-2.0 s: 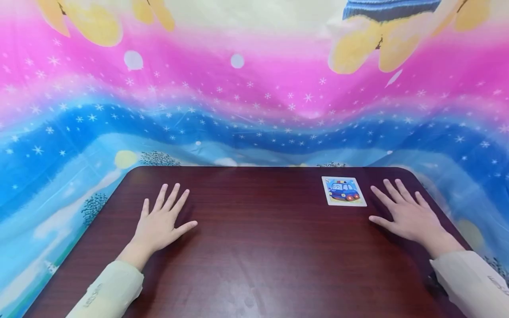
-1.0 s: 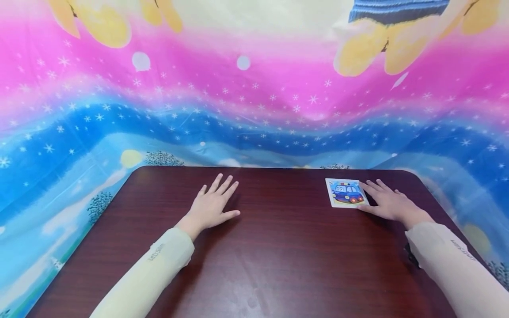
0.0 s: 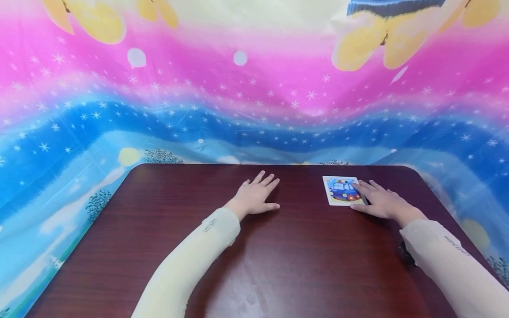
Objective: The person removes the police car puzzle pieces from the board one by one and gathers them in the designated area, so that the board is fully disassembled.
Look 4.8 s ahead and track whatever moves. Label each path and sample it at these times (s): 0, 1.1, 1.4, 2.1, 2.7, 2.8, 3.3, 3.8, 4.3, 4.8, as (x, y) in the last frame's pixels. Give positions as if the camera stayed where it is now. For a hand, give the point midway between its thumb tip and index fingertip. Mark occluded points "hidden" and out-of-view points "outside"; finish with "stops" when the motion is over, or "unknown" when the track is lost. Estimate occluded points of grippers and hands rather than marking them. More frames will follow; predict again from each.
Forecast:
police car puzzle board: (343, 191) (319, 209) (314, 211) (303, 219) (290, 229) (288, 231) (278, 245) (272, 254) stops
left hand: (282, 193) (304, 207) unknown
right hand: (355, 196) (330, 211) (325, 214) (317, 223) (308, 234) (307, 237) (299, 252) (292, 262) (290, 256) (271, 245)

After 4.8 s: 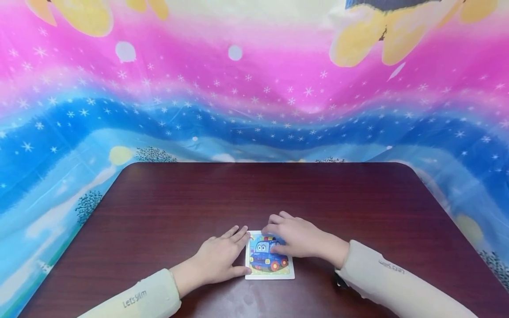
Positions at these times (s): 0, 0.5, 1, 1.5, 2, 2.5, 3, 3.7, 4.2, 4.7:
sky-blue corner puzzle piece with yellow spot: (256, 239) (256, 239) (256, 240) (256, 239) (257, 240) (256, 239) (257, 238) (262, 235) (276, 227) (298, 227)
right hand: (268, 244) (263, 244) (260, 244) (260, 243) (260, 239) (260, 238) (259, 236) (265, 230) (280, 223) (302, 222)

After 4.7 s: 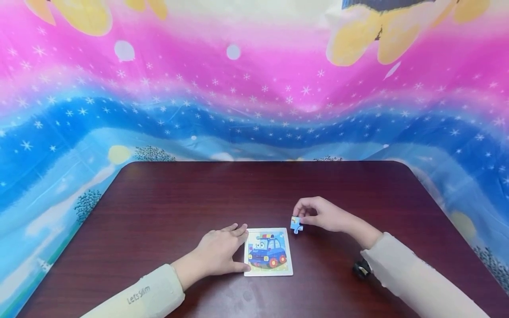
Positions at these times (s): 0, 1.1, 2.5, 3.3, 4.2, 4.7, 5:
right hand: (300, 220) (310, 220) (264, 242) (265, 243) (266, 237) (267, 234) (269, 230)

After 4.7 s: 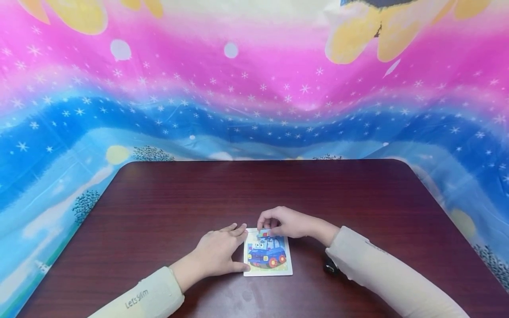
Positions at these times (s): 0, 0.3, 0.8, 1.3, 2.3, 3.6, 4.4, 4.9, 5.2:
puzzle piece with siren lights: (266, 233) (269, 231) (278, 226) (292, 227) (322, 227) (327, 233) stops
right hand: (266, 234) (269, 230) (280, 225) (292, 226) (323, 223) (307, 223) (277, 245) stops

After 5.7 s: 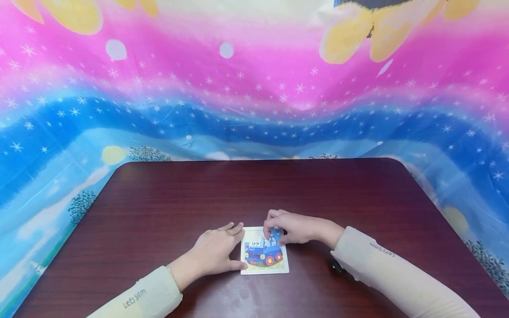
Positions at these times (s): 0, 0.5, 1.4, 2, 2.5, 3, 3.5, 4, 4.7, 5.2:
light blue corner puzzle piece: (275, 234) (274, 234) (282, 229) (296, 226) (313, 224) (330, 222) (341, 224) (343, 228) stops
right hand: (275, 245) (273, 234) (279, 227) (294, 222) (312, 221) (329, 218) (340, 219) (340, 223) (347, 219) (325, 220)

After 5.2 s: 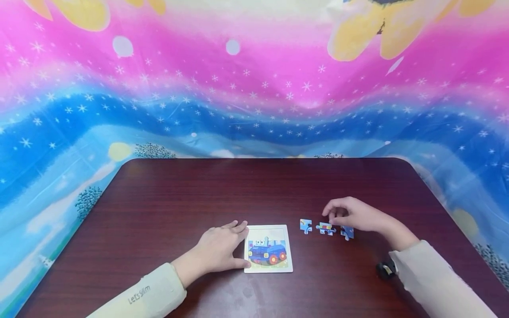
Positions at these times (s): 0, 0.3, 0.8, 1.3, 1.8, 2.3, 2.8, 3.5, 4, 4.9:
puzzle piece with car eye and hood: (255, 246) (255, 246) (255, 246) (255, 246) (256, 246) (256, 245) (255, 245) (257, 244) (266, 239) (290, 232)
right hand: (330, 220) (307, 222) (273, 234) (263, 244) (264, 246) (264, 245) (262, 245) (263, 244) (270, 238) (294, 231)

